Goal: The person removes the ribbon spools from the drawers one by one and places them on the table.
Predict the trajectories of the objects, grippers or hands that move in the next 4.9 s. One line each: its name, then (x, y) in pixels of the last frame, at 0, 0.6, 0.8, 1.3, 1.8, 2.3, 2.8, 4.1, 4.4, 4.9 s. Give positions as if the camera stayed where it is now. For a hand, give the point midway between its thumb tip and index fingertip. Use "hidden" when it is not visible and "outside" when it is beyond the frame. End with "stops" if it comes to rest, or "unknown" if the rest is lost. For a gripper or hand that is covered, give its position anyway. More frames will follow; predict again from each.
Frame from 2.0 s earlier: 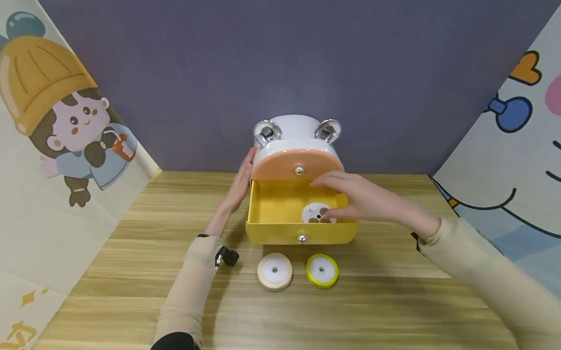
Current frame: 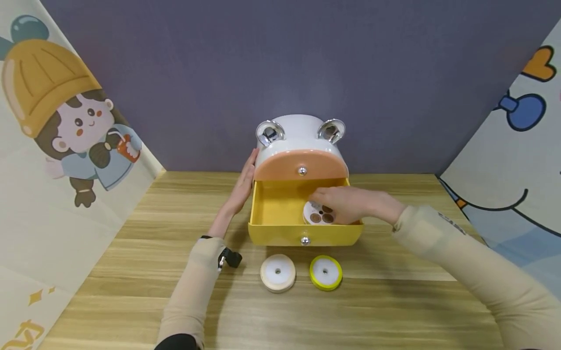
white ribbon spool with brown circles: (320, 212) (322, 200) (328, 198) (356, 200) (388, 210) (401, 231) (393, 255) (383, 268) stops
right hand: (324, 213) (324, 205) (328, 202) (358, 203) (386, 212) (399, 233) (391, 257) (380, 274) (380, 274) (380, 268)

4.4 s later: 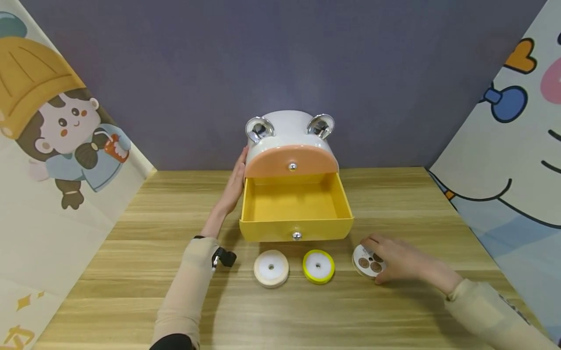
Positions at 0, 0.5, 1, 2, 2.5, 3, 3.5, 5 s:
white ribbon spool with brown circles: (369, 260) (358, 263) stops
yellow drawer: (295, 208) (295, 208) (295, 208) (295, 209) (294, 201) (293, 193) (292, 189) (292, 187)
right hand: (372, 266) (371, 260) (321, 271) (294, 245) (294, 225) (292, 209) (291, 200) (298, 214)

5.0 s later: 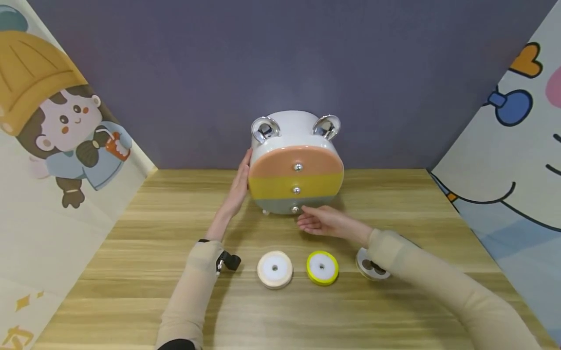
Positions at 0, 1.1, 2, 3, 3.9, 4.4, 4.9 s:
gray-green drawer: (295, 206) (294, 206) (296, 216) stops
right hand: (302, 215) (293, 216) (296, 237) (302, 232) (304, 215) stops

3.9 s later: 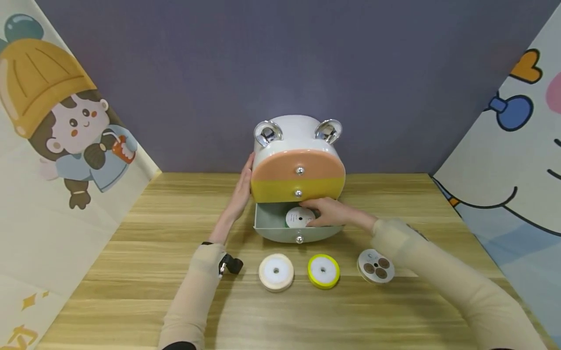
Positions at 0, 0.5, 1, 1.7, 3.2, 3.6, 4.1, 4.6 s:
green ribbon spool: (300, 218) (300, 218) (300, 219) (300, 219) (307, 224) (335, 230) (383, 236) (379, 228)
right hand: (306, 218) (304, 219) (304, 220) (305, 221) (311, 225) (339, 231) (387, 236) (384, 228)

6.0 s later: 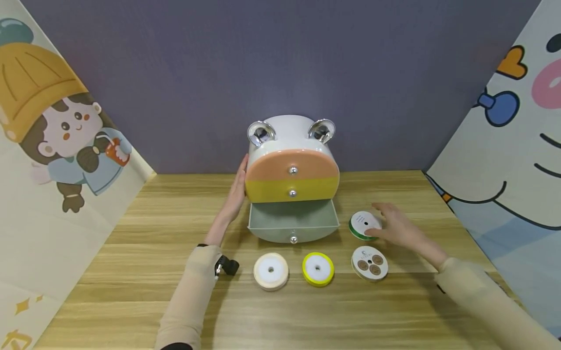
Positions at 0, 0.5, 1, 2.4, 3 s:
gray-green drawer: (293, 222) (293, 222) (293, 222) (292, 215) (292, 210)
right hand: (371, 219) (330, 235) (296, 254) (293, 232) (291, 222)

